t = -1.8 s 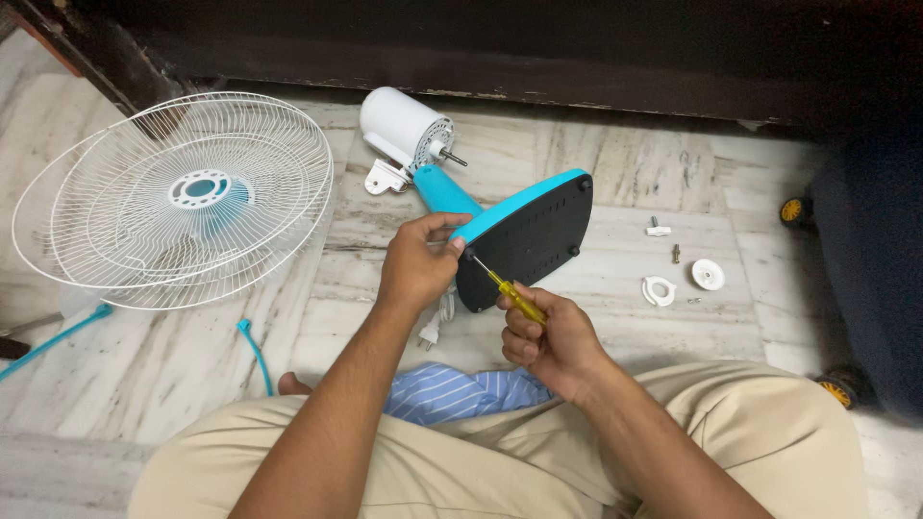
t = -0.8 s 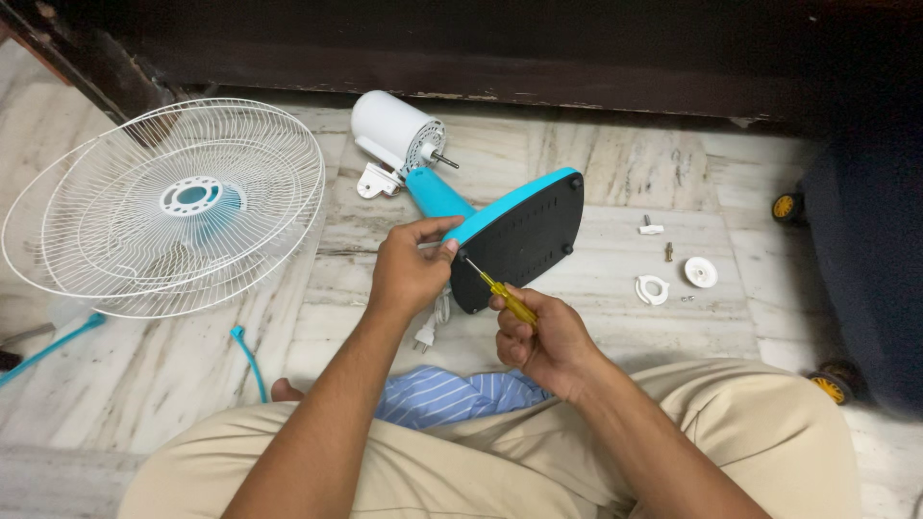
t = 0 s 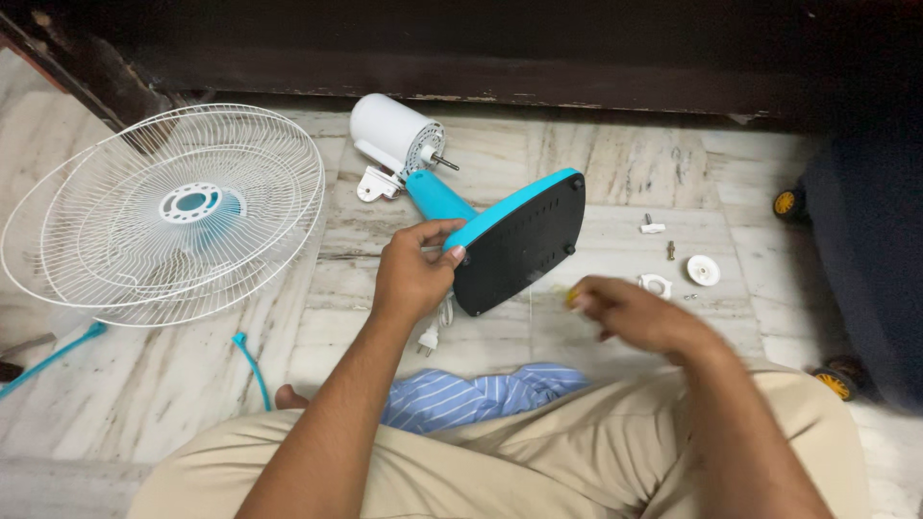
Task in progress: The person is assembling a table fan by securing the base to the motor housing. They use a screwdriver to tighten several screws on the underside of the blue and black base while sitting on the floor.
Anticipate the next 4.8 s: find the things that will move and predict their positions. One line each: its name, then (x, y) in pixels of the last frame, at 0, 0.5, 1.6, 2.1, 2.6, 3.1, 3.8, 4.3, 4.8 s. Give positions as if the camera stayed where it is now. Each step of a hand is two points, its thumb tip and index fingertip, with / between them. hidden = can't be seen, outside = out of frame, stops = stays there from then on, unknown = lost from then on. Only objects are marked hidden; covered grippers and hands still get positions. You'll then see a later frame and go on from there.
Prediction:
yellow-handled screwdriver: (573, 297) (658, 276) (673, 251) (665, 251) (709, 242) (700, 239) (643, 263) (533, 259) (500, 290)
white plastic ring nut: (655, 285) hidden (656, 279) (651, 279) (658, 245) stops
round white blade cap: (702, 270) (702, 270) (702, 270) (702, 270) (693, 255) (688, 246) (707, 250) stops
small brass bolt: (671, 249) (671, 249) hidden (678, 233) stops
right hand: (569, 300)/(566, 306) (645, 289)/(648, 309) (663, 266)/(663, 270) (653, 266)/(653, 274) (691, 260)/(707, 271) (683, 248)/(690, 256) (624, 271)/(622, 282) (532, 284)/(530, 262) (513, 281)/(489, 299)

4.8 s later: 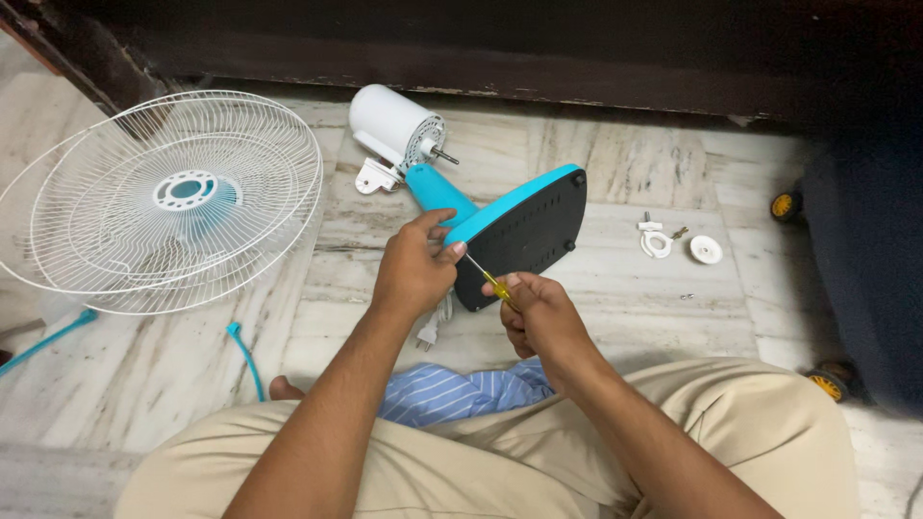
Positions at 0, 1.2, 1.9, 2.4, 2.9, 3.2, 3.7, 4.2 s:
yellow-handled screwdriver: (498, 287) (498, 284) (498, 285) (499, 285) (498, 282) (487, 279) (482, 277) (497, 286)
right hand: (511, 278)/(487, 295) (504, 279)/(493, 290) (501, 287)/(487, 275) (493, 285)/(484, 279) (486, 285)/(487, 271) (482, 289)/(482, 270) (492, 296)/(480, 274) (486, 283)/(485, 275)

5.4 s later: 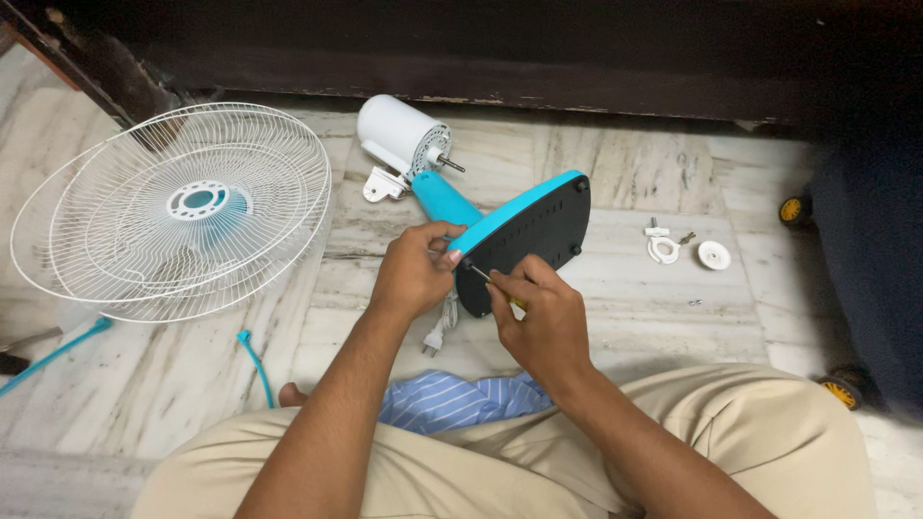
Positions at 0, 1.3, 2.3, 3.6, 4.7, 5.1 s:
yellow-handled screwdriver: (499, 288) (510, 287) (514, 289) (513, 288) (519, 283) (522, 282)
left hand: (457, 252)/(463, 232) (476, 275)/(480, 256) (479, 275)/(482, 257) (475, 273)/(481, 254) stops
right hand: (491, 289)/(489, 274) (489, 287)/(501, 276) (501, 284)/(504, 282) (495, 286)/(498, 282) (500, 285)/(512, 278) (512, 291)/(513, 272)

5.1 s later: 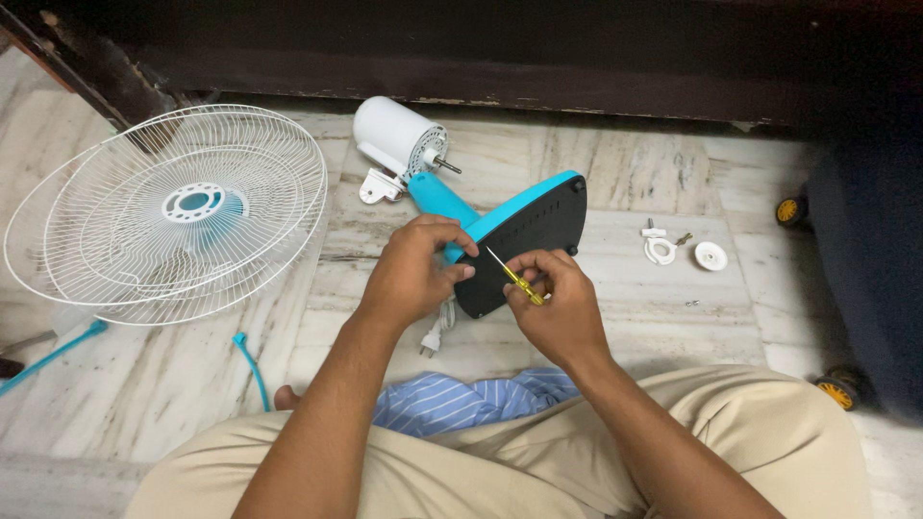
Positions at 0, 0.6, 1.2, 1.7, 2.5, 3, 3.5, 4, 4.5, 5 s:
yellow-handled screwdriver: (519, 281) (539, 260) (525, 290) (518, 288) (508, 289) stops
right hand: (509, 290)/(511, 271) (529, 276)/(527, 252) (543, 290)/(521, 285) (538, 285)/(514, 289) (527, 284)/(499, 299) (526, 280)/(507, 288) (515, 287)/(513, 276) (514, 284)/(511, 288) (506, 292)/(501, 272) (499, 294)/(495, 284)

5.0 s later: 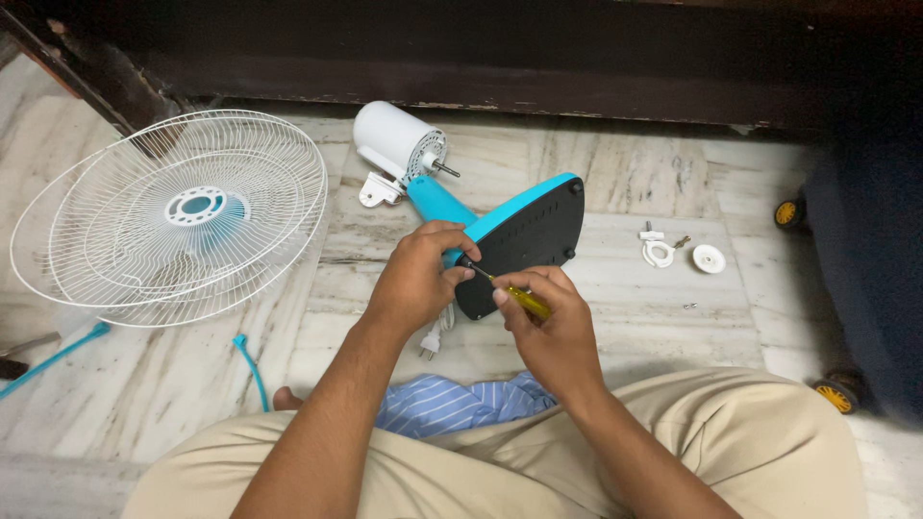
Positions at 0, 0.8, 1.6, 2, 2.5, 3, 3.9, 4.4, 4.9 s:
yellow-handled screwdriver: (509, 290) (512, 292) (533, 260) (528, 261) (533, 259) (540, 281) (549, 278) (551, 277) (583, 263)
black rubber foot: (466, 261) (466, 262) (462, 267) (462, 268) (466, 266) (488, 255) (513, 272) (594, 268) (649, 265)
left hand: (472, 276)/(474, 258) (471, 275)/(475, 259) (466, 283)/(475, 265) (464, 283)/(475, 266) (472, 282)/(478, 261) (490, 267)/(490, 251) (505, 274)/(500, 269) (513, 270)/(500, 269) (531, 276)/(519, 282)
right hand: (499, 296)/(495, 285) (500, 300)/(500, 279) (544, 263)/(534, 268) (541, 262)/(528, 268) (547, 260)/(532, 264) (521, 283)/(531, 275) (514, 277)/(513, 285) (515, 271)/(517, 279) (563, 269)/(566, 265)

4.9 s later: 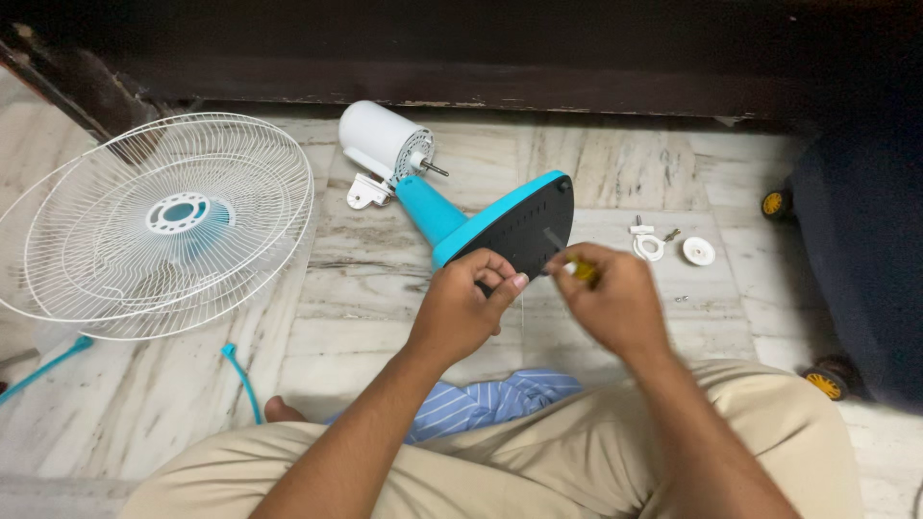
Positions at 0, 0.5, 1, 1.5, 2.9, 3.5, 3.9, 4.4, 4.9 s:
yellow-handled screwdriver: (575, 264) (706, 239) (691, 250) (715, 242) (576, 251) (566, 285) (568, 284) (571, 236) (564, 238)
blue and black fan base: (505, 241) (505, 241) (505, 241) (505, 241) (501, 250) (489, 262) (486, 258) (498, 258) (496, 260)
round white blade cap: (698, 251) (691, 246) (695, 247) (695, 238) (685, 237) stops
black rubber foot: (640, 264) (680, 260) (674, 274) stops
left hand: (524, 280)/(512, 286) (524, 276)/(511, 279) (525, 281)/(512, 287) (523, 278)/(508, 281) (457, 269)/(432, 242) (427, 294)/(417, 253) (418, 295)/(405, 260) (476, 322)/(454, 301) (477, 275)/(453, 234)
right hand: (555, 271)/(558, 266) (687, 261)/(703, 258) (683, 273)/(706, 267) (698, 254)/(704, 264) (564, 266)/(565, 247) (555, 251)/(557, 271) (547, 247)/(555, 256) (533, 239)/(566, 188) (531, 244)/(561, 199)

